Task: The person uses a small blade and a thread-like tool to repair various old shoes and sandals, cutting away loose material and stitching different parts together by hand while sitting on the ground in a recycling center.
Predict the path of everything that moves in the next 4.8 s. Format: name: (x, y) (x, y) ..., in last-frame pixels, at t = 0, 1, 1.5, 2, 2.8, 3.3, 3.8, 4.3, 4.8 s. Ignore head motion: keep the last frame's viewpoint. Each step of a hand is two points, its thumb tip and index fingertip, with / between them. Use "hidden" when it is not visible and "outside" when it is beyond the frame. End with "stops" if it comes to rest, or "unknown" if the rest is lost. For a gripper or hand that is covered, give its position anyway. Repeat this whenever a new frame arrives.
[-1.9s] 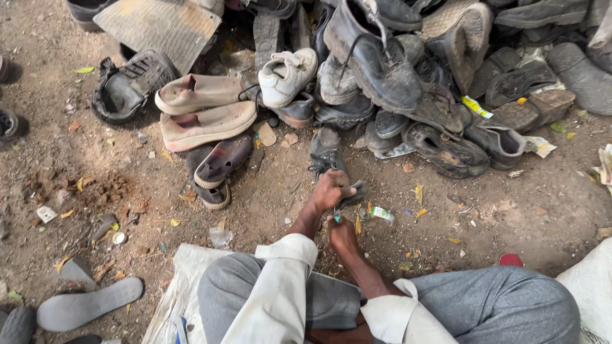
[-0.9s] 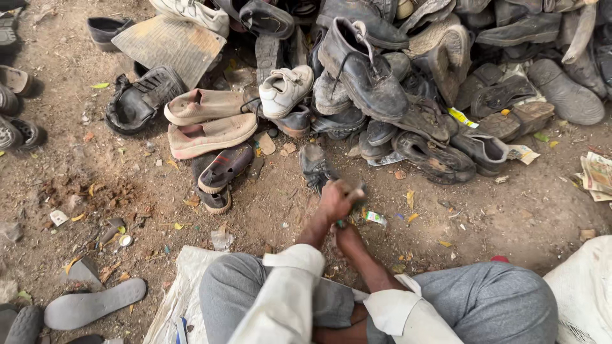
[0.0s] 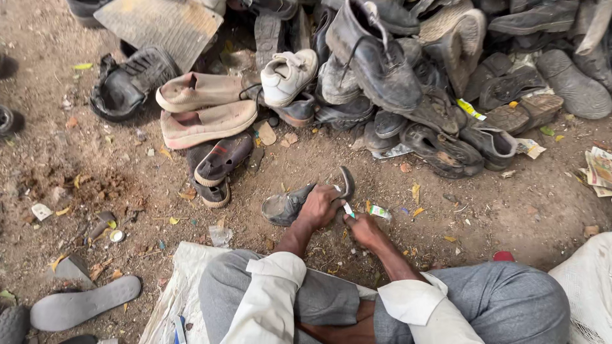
small knife with teal handle: (349, 210) (332, 224) (334, 211) (322, 196) (322, 210) (324, 215) (335, 212) (332, 199) (324, 210)
dusty black laced shoe with loose sole: (304, 203) (301, 200) (304, 193) (305, 191) (300, 191) (301, 193) stops
left hand: (341, 203)/(338, 201) (336, 191)/(334, 185) (323, 196)/(330, 187) (326, 193)/(317, 183) (319, 182)/(312, 181) (314, 175)/(307, 181) (320, 177)/(313, 177) (321, 190)/(317, 183) (321, 188)/(317, 182)
right hand: (347, 216)/(350, 231) (325, 222)/(322, 223) (332, 217)/(339, 228) (320, 204)/(322, 211) (318, 214)/(322, 225) (324, 223)/(332, 224) (339, 226)/(336, 239) (335, 214)/(331, 217) (324, 220)/(325, 224)

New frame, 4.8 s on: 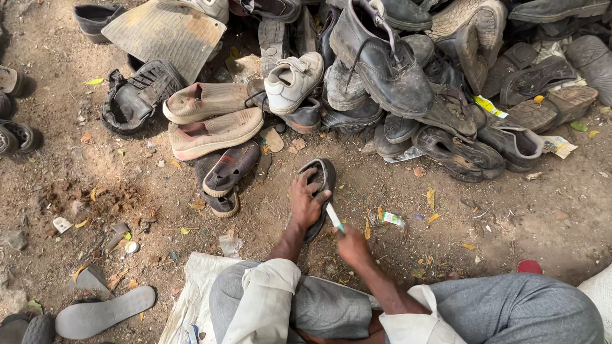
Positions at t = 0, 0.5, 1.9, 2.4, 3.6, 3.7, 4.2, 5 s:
small knife with teal handle: (335, 218) (332, 216) (342, 233) (334, 237) (357, 206) (357, 207) (351, 205) (336, 215)
dusty black laced shoe with loose sole: (314, 198) (313, 194) (317, 189) (316, 192) (298, 206) stops
left hand: (331, 196)/(327, 189) (333, 193)/(324, 190) (328, 168)/(323, 166) (330, 172)/(325, 171) (332, 199)/(319, 181) (337, 197)/(332, 177) (329, 188)/(323, 185) (328, 184)/(320, 180)
right hand: (334, 228)/(336, 232) (329, 217)/(333, 229) (343, 245)/(344, 256) (327, 243)/(328, 256) (361, 216)/(366, 218) (361, 215)/(366, 218) (358, 223)/(362, 218) (333, 224)/(333, 232)

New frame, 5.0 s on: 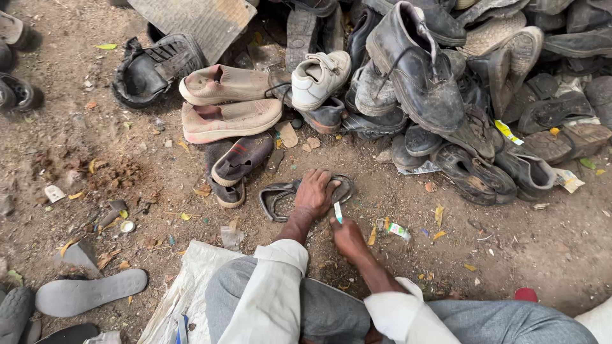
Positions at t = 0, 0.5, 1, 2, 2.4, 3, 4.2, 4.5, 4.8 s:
small knife with teal handle: (338, 213) (354, 217) (351, 209) (348, 235) (357, 250) (358, 261) (346, 232) stops
dusty black laced shoe with loose sole: (304, 197) (316, 209) (317, 198) (320, 211) (322, 216) (324, 225) (318, 214) (320, 212) (323, 216)
left hand: (339, 182)/(331, 177) (362, 190)/(335, 173) (354, 185)/(348, 174) (363, 183)/(347, 166) (365, 189)/(350, 171) (370, 191)/(352, 170) (331, 198)/(318, 175) (330, 201)/(327, 177) (336, 202)/(331, 179)
right hand: (335, 222)/(333, 229) (352, 220)/(358, 222) (346, 215)/(349, 214) (343, 239)/(345, 247) (357, 264)/(357, 272) (358, 269)/(360, 278) (347, 245)/(356, 262) (339, 235)/(342, 246) (342, 242)/(345, 253)

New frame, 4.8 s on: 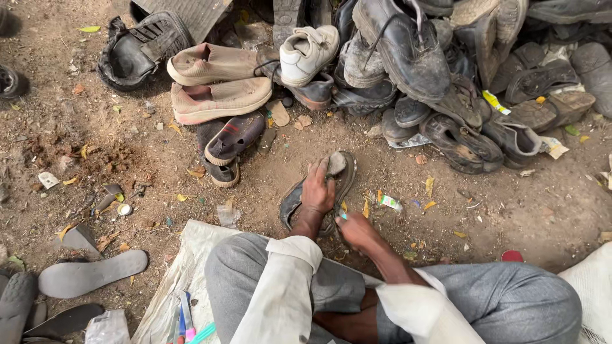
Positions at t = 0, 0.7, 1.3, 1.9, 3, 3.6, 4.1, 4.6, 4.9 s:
small knife with teal handle: (341, 213) (349, 221) (344, 222) (346, 233) (394, 181) (380, 175) (369, 178) (366, 185) (369, 179)
dusty black laced shoe with loose sole: (319, 194) (320, 192) (321, 193) (325, 192) (343, 193) (320, 172) outside hidden hidden
dusty dark gray shoe with long lace: (312, 91) (312, 91) (312, 91) (312, 91) (312, 91) (312, 91) (312, 91) (312, 91) (307, 120)
left hand: (331, 180)/(326, 157) (329, 175)/(322, 156) (329, 175)/(321, 158) (321, 167)/(316, 154) (322, 224)/(305, 218) (312, 179)/(292, 180) (117, 65)/(67, 63) (333, 90)/(317, 79) (321, 156)/(312, 149)
right hand: (339, 218)/(343, 229) (350, 233)/(358, 246) (344, 227)/(351, 237) (349, 244)/(356, 245) (395, 205)/(400, 203) (383, 196)/(391, 195) (376, 198)/(381, 193) (372, 205)/(382, 190) (373, 199)/(380, 188)

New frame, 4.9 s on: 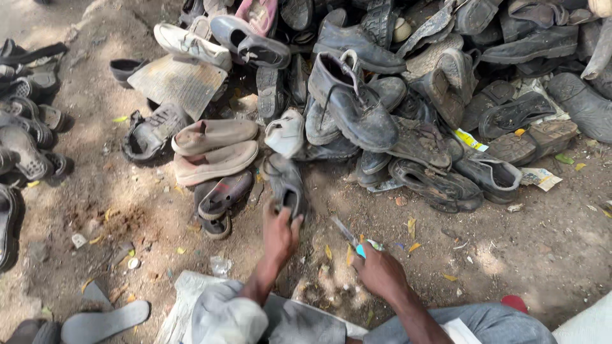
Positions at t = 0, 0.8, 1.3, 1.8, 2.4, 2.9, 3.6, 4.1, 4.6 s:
small knife with teal handle: (351, 238) (333, 254) (322, 241) (330, 245) (331, 247) (334, 258) (324, 263) (319, 259) (332, 255)
dusty dark gray shoe with long lace: (285, 184) (325, 220) (325, 219) (326, 221) (328, 218) (322, 215) (326, 217) (322, 211) (322, 210)
left hand: (300, 217)/(291, 211) (308, 249)/(308, 243) (312, 250)/(313, 249) (314, 251)/(315, 251) (320, 250)/(317, 250) (318, 239)/(318, 238) (319, 244)/(319, 242) (315, 239)/(316, 240) (327, 241)/(319, 225)
right hand: (354, 259)/(364, 246) (350, 277)/(352, 274) (331, 262)/(336, 260) (341, 269)/(343, 268) (338, 269)/(339, 265) (334, 270)/(342, 277) (320, 265)/(319, 278) (316, 269)/(317, 284) (327, 255)/(331, 253)

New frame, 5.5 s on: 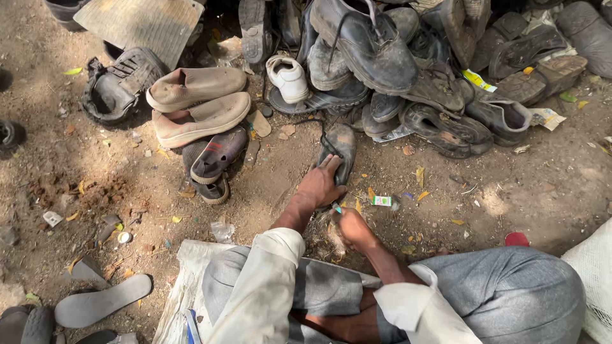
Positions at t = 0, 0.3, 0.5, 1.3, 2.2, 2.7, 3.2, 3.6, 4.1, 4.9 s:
small knife with teal handle: (338, 208) (336, 218) (332, 215) (358, 207) (351, 213) (345, 217) (352, 210) (350, 192) (349, 192) (334, 188)
dusty dark gray shoe with long lace: (335, 161) (334, 158) (335, 156) (333, 160) (323, 158) (320, 155) (321, 158) (303, 166) stops
left hand: (345, 191)/(340, 159) (343, 188)/(338, 160) (344, 187)/(338, 162) (351, 203)/(350, 198) (356, 184)/(350, 182) (348, 175)/(352, 170) (358, 189)/(354, 177) (343, 185)/(337, 178) (344, 170)/(339, 169) (333, 157)/(330, 157)
right hand: (335, 213)/(328, 213) (335, 230)/(336, 239) (324, 220)/(325, 231) (351, 208)/(353, 211) (344, 219)/(351, 221) (338, 226)/(342, 235) (346, 212)/(350, 213) (348, 199)/(352, 204) (346, 201)/(348, 213) (328, 191)/(328, 202)

